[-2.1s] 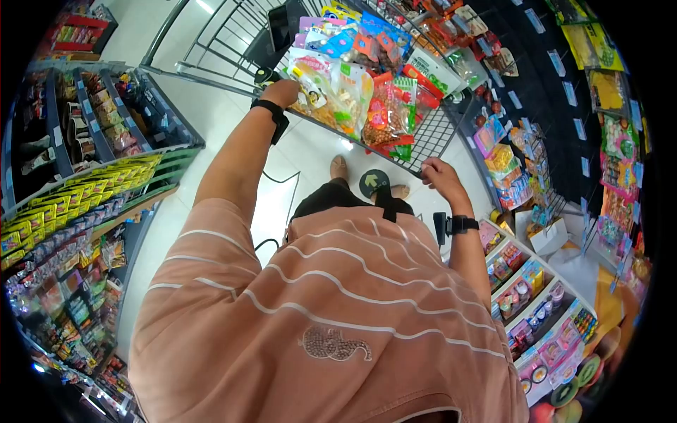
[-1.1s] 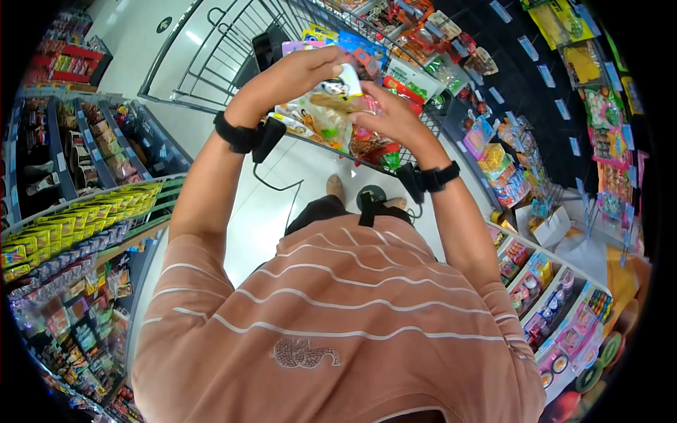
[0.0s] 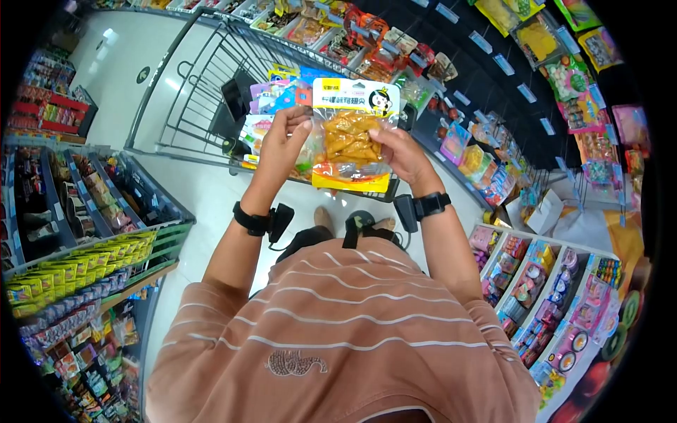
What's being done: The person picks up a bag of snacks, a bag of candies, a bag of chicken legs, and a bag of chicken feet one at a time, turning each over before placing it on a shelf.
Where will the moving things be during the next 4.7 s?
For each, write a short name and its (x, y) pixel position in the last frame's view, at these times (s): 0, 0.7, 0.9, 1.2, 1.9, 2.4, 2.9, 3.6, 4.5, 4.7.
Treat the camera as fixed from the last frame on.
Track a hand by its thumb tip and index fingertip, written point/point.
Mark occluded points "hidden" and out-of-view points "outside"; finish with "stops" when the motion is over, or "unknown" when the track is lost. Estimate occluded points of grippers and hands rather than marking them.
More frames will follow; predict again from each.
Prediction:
metal shopping cart: (264, 108) (264, 108) (264, 108) (264, 108) (233, 108) (232, 95) (214, 78) (180, 49) (169, 41) (178, 32)
yellow and white bag of chicken wing tips: (353, 135) (338, 128) (331, 126) (313, 130) (309, 140) (328, 154) (317, 118) (260, 71) (269, 33) (280, 12)
left hand: (309, 123)/(305, 111) (328, 145)/(322, 123) (324, 151)/(317, 129) (310, 162)/(299, 136) (275, 189)/(269, 169) (260, 170)/(252, 163) (222, 139)/(217, 136) (171, 105)/(169, 93) (194, 101)/(190, 105) (202, 91)/(197, 94)
right hand: (374, 130)/(362, 125) (356, 125)/(345, 119) (351, 126)/(338, 118) (335, 132)/(319, 122) (324, 144)/(323, 130) (341, 160)/(340, 143) (329, 121)/(328, 109) (261, 67)/(268, 60) (272, 24)/(274, 24) (287, 3)/(288, 3)

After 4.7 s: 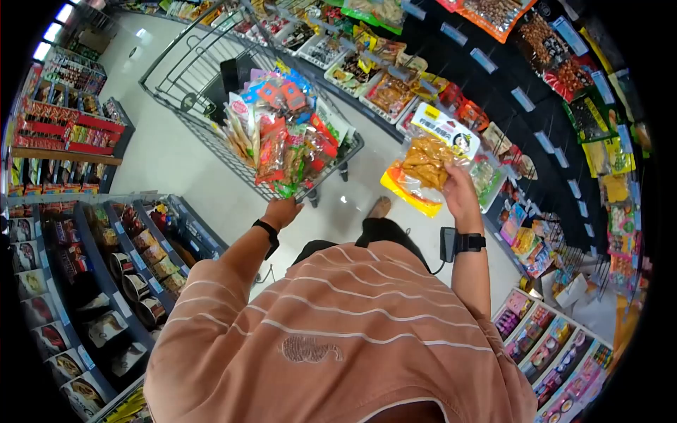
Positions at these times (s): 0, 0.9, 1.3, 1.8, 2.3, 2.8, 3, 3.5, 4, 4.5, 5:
metal shopping cart: (254, 106) (261, 75) (264, 72) (257, 62) stops
yellow and white bag of chicken wing tips: (428, 159) (455, 98) (444, 73) (434, 45) (424, 33) (403, 23) (390, 31) (376, 48) (400, 58) (402, 59) (418, 44)
left hand: (302, 206)/(292, 203) (320, 150)/(313, 148) (327, 123)/(317, 124) (409, 42)/(410, 31) (418, 30)/(413, 29) (412, 29)/(415, 33) (390, 22)/(400, 31) (367, 30)/(376, 38) (395, 38)/(401, 48) (393, 37)/(395, 47) (421, 54)/(418, 41)
right hand: (449, 164)/(443, 154) (472, 101)/(465, 97) (459, 74)/(452, 72) (440, 48)/(437, 51) (424, 36)/(426, 31) (395, 48)/(401, 28) (397, 41)/(398, 32) (400, 62)/(401, 60) (419, 58)/(416, 59) (430, 64)/(429, 65) (422, 46)/(418, 52)

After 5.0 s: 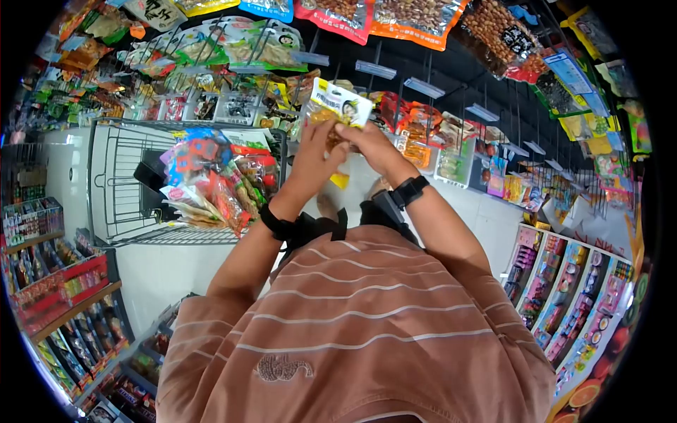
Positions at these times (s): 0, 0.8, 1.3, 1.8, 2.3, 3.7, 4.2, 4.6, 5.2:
yellow and white bag of chicken wing tips: (334, 125) (336, 103) (323, 89) (320, 83) (319, 82) (323, 69) (320, 52) stops
left hand: (344, 149)/(332, 121) (295, 57)/(296, 57) (290, 57)/(295, 59) (293, 61)/(297, 64) (292, 66)/(297, 69) (277, 108)/(282, 109) (213, 142)/(222, 142) (179, 194)/(184, 193) (179, 213)/(178, 216)
right hand: (340, 127)/(338, 126) (347, 92)/(343, 92) (333, 77)/(331, 81) (332, 69)/(327, 73) (333, 62)/(332, 67) (338, 40)/(341, 48) (348, 64)/(349, 65) (349, 110)/(348, 115) (343, 129)/(344, 136)

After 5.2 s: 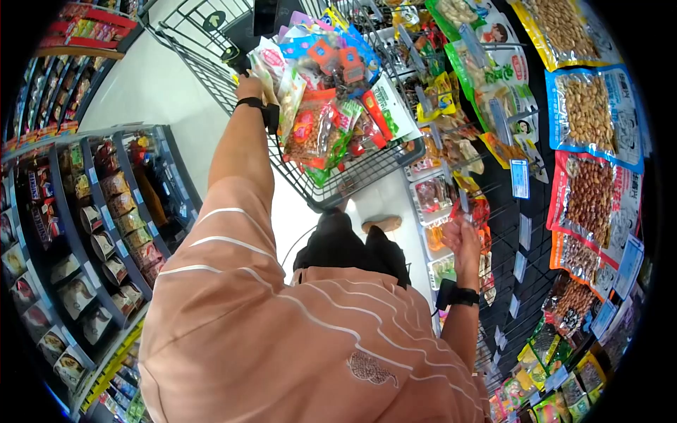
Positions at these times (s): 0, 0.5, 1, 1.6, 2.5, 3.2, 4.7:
yellow and white bag of chicken feet: (245, 78) (244, 81) (273, 96) (490, 189) (473, 221) (465, 221) (475, 221)
left hand: (256, 77)/(250, 77) (258, 87)/(256, 92) (272, 84)/(280, 77) (509, 193)/(508, 179) (461, 210)/(456, 194) (458, 210)/(457, 202) (461, 224)/(464, 223)
right hand: (466, 223)/(457, 221) (463, 215)/(453, 213) (420, 193)/(429, 163) (464, 201)/(482, 175) (493, 234)/(485, 218) (488, 233)/(481, 220) (478, 269)/(468, 240)

